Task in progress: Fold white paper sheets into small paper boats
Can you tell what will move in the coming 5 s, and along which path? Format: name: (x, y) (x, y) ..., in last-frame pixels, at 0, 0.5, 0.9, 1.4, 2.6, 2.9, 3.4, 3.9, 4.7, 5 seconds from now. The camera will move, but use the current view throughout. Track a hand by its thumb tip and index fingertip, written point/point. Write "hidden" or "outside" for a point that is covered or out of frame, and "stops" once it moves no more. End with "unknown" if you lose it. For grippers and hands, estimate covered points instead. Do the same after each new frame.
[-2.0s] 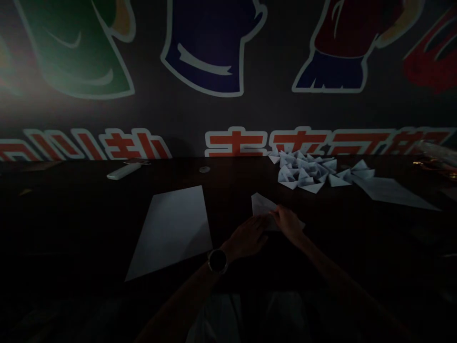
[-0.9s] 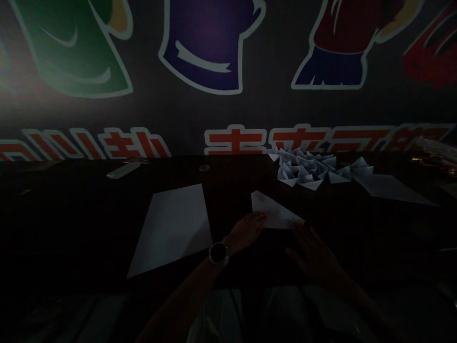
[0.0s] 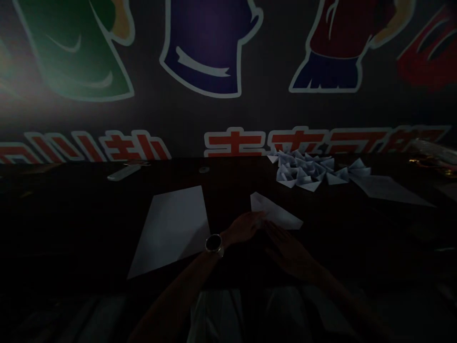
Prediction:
folded white paper sheet: (274, 212) (275, 213) (273, 221) (267, 233) (270, 240) (271, 240) (273, 238) (271, 238) stops
left hand: (259, 226)/(266, 215) (254, 228)/(268, 222) (269, 226)/(268, 219) (271, 254)/(274, 244) (264, 238)/(259, 236) (263, 237)/(260, 236) (268, 243)/(271, 241) (281, 276)/(276, 244) (258, 271)/(257, 241) (243, 254)/(246, 246)
right hand: (269, 250)/(264, 226) (274, 251)/(273, 225) (271, 278)/(263, 249) (287, 260)/(276, 247) (288, 242)/(288, 243) (289, 240)/(287, 242) (289, 239)/(287, 239) (286, 238)/(286, 233) (293, 276)/(295, 244) (299, 264)/(295, 246)

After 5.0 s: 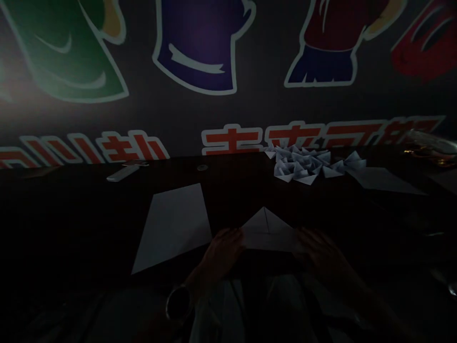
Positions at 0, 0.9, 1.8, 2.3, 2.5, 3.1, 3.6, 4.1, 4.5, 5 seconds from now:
folded white paper sheet: (268, 233) (263, 217) (266, 225) (266, 225) (265, 225) (263, 224) (265, 225) (267, 253) (268, 252) (268, 204)
left hand: (242, 247)/(245, 240) (259, 234)/(262, 233) (256, 220)/(255, 221) (246, 221)/(247, 213) (240, 216)/(241, 204) (262, 242)/(264, 222) (256, 250)/(249, 221) (242, 280)/(247, 256) (229, 250)/(241, 242) (273, 224)/(274, 215)
right hand: (296, 254)/(292, 238) (277, 232)/(272, 230) (278, 219)/(275, 222) (284, 218)/(284, 220) (289, 216)/(290, 217) (275, 225)/(265, 212) (281, 248)/(285, 220) (304, 273)/(297, 246) (315, 276)/(300, 263) (264, 230)/(260, 236)

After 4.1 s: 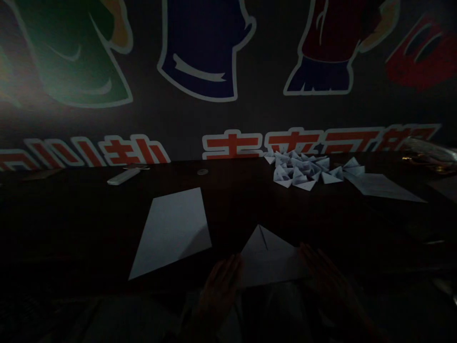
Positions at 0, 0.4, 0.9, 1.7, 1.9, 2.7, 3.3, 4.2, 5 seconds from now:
folded white paper sheet: (267, 260) (267, 259) (268, 210) (259, 207) (259, 207) (258, 208) (257, 207) (260, 205) (257, 203)
left hand: (241, 289)/(247, 263) (229, 256)/(240, 248) (273, 230)/(274, 221) (247, 218)/(249, 218) (246, 216)/(249, 215) (243, 213)/(242, 214) (232, 213)/(232, 211) (268, 229)/(267, 214) (256, 215)/(258, 216)
right hand: (304, 282)/(297, 254) (316, 285)/(301, 271) (263, 237)/(259, 243) (274, 219)/(269, 218) (275, 213)/(274, 215) (276, 211)/(278, 213) (274, 210)/(277, 212) (285, 210)/(280, 201) (268, 214)/(264, 212)

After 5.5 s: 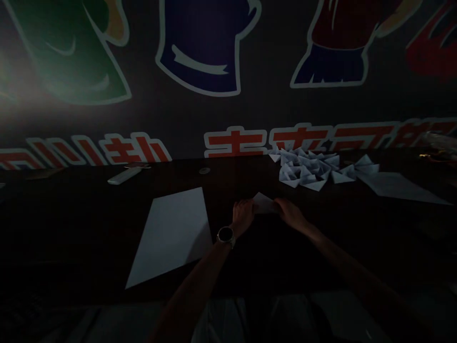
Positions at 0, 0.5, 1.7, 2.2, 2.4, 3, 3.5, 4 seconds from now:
folded white paper sheet: (263, 204) (263, 204) (264, 204) (262, 204) (262, 204) (268, 199) (271, 206) (261, 224)
left hand: (255, 206)/(255, 205) (253, 205)/(251, 203) (258, 223)/(255, 208) (248, 217)/(246, 214) (246, 212)/(246, 215) (253, 214)/(251, 209) (251, 201)/(271, 220) (254, 202)/(256, 207)
right hand: (274, 205)/(271, 207) (275, 205)/(276, 205) (277, 223)/(281, 205) (280, 212)/(284, 211) (281, 208)/(286, 209) (295, 198)/(295, 199) (295, 181)/(292, 185) (257, 195)/(255, 191)

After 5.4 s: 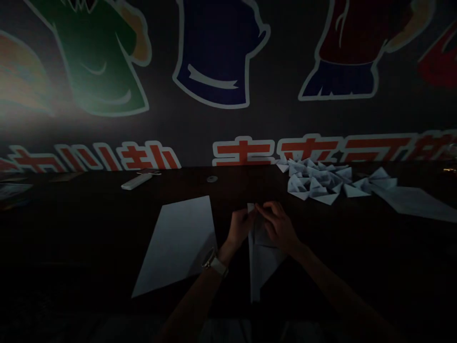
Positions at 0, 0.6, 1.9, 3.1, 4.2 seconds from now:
folded white paper sheet: (264, 255) (264, 259) (262, 252) (268, 261) (234, 203)
left hand: (259, 209)/(254, 223) (261, 218)/(258, 228) (260, 212)/(260, 219) (254, 213)/(255, 216) (203, 200)/(208, 206)
right hand: (265, 220)/(254, 206) (263, 216)/(261, 218) (266, 211)/(261, 210) (260, 216)/(256, 220) (255, 221)/(251, 224)

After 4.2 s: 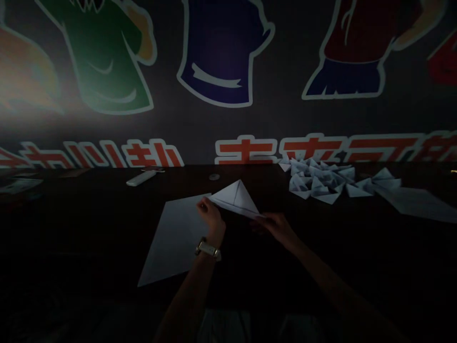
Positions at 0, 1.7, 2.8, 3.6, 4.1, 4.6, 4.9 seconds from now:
folded white paper sheet: (236, 200) (261, 238) (268, 246) (265, 246) (261, 248) (264, 251) (265, 248)
left hand: (205, 196)/(210, 202) (267, 215)/(283, 228) (263, 210)/(265, 213) (263, 208)/(265, 215) (258, 206)/(262, 214) (266, 212)/(267, 220) (265, 207)/(269, 220)
right hand: (255, 218)/(252, 221) (279, 201)/(282, 211) (269, 209)/(264, 210) (270, 211)/(262, 201) (267, 218)/(257, 205) (270, 209)/(267, 210) (272, 208)/(271, 211)

